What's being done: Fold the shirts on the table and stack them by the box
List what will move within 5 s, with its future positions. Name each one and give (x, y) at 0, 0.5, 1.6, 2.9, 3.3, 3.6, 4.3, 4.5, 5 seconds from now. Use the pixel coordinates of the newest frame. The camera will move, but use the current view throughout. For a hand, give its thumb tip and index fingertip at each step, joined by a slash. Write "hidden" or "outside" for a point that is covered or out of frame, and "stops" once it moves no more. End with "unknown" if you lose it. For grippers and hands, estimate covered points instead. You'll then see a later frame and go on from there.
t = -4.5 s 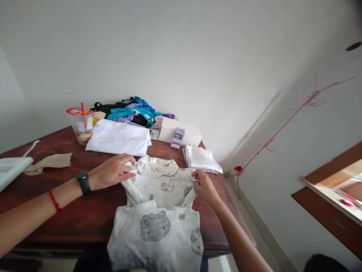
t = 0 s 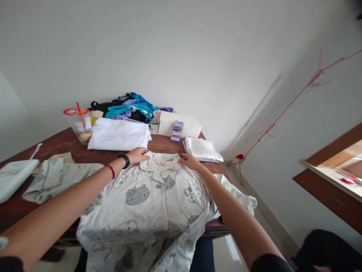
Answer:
white Hello Kitty print pajama shirt: (152, 215) (152, 203) (151, 198) (152, 197) (153, 195) (153, 196) (155, 194) (155, 193) (157, 197)
left hand: (153, 158)/(150, 154) (151, 148)/(153, 147) (156, 161)/(165, 160) (154, 154)/(163, 150) (156, 157)/(157, 157) (156, 162)/(160, 156) (150, 143)/(155, 145) stops
right hand: (178, 161)/(179, 159) (180, 151)/(182, 153) (168, 170)/(165, 167) (167, 170)/(164, 168) (166, 173)/(163, 165) (165, 173)/(163, 164) (165, 174)/(162, 164) (165, 175)/(162, 165) (162, 175)/(161, 164)

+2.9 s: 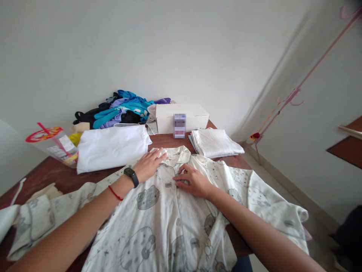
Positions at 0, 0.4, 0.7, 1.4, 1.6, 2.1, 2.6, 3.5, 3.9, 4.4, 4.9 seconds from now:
white Hello Kitty print pajama shirt: (164, 223) (164, 222) (166, 222) (168, 218) (168, 215) (171, 214) (171, 213) (167, 216) (165, 216) stops
left hand: (158, 163)/(167, 155) (159, 169)/(161, 167) (161, 174)/(165, 165) (149, 150)/(156, 151) (151, 150)/(158, 152) (150, 151)/(157, 152) (151, 151)/(157, 152) (151, 154)/(159, 152) (152, 153)/(159, 148) (154, 151)/(155, 151) (149, 157)/(159, 148)
right hand: (177, 184)/(173, 180) (175, 188)/(170, 178) (175, 189)/(170, 176) (175, 190)/(169, 176) (175, 191)/(169, 176) (171, 194)/(167, 177) (166, 163)/(164, 162) (167, 162)/(165, 161) (166, 161)/(165, 161) (166, 164)/(163, 162) (168, 164)/(164, 163)

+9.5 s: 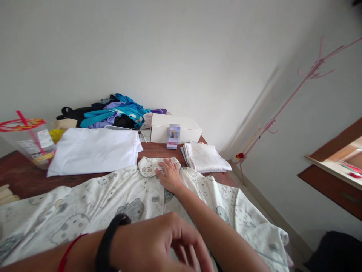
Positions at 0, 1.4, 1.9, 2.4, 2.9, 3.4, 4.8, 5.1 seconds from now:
white Hello Kitty print pajama shirt: (152, 207) outside hidden outside outside outside outside outside
right hand: (156, 170)/(158, 164) (306, 239)/(303, 241) (197, 134)/(197, 145) (175, 259)/(175, 266) outside outside (180, 210)/(179, 209) outside

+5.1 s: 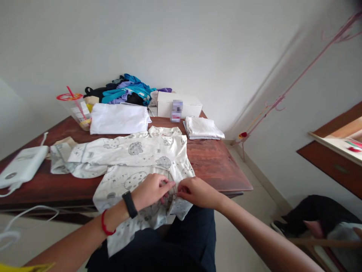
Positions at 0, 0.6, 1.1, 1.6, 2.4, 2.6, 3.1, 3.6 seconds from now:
white Hello Kitty print pajama shirt: (145, 176) (146, 179) (146, 177) (146, 178) (147, 184) stops
left hand: (177, 185)/(172, 192) (181, 187)/(173, 188) (175, 186)/(172, 182) (186, 195)/(179, 184) (176, 219)/(175, 222) (158, 230)/(161, 228) (170, 168)/(172, 157) (162, 168)/(163, 155)
right hand: (179, 195)/(181, 197) (172, 212)/(171, 208) (193, 177)/(195, 178) (193, 185)/(192, 174) (197, 183)/(197, 179) (192, 182)/(193, 179) (169, 191)/(169, 178) (170, 187)/(169, 166)

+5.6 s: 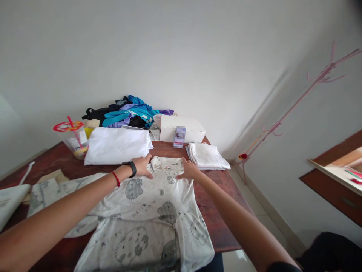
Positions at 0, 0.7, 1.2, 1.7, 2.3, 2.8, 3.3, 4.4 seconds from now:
white Hello Kitty print pajama shirt: (148, 227) (147, 222) (142, 196) (142, 204) (143, 207) (144, 209) (143, 210) (146, 214)
left hand: (152, 179)/(152, 159) (146, 169)/(148, 157) (134, 146)/(136, 135) (160, 190)/(165, 174) (176, 241)/(169, 238) (184, 265)/(179, 239) (180, 260)/(179, 248) (171, 188)/(169, 186)
right hand: (177, 179)/(183, 157) (178, 163)/(178, 152) (167, 143)/(167, 134) (178, 190)/(176, 180) (205, 255)/(208, 258) (208, 269)/outside outside (170, 226)/(166, 202)

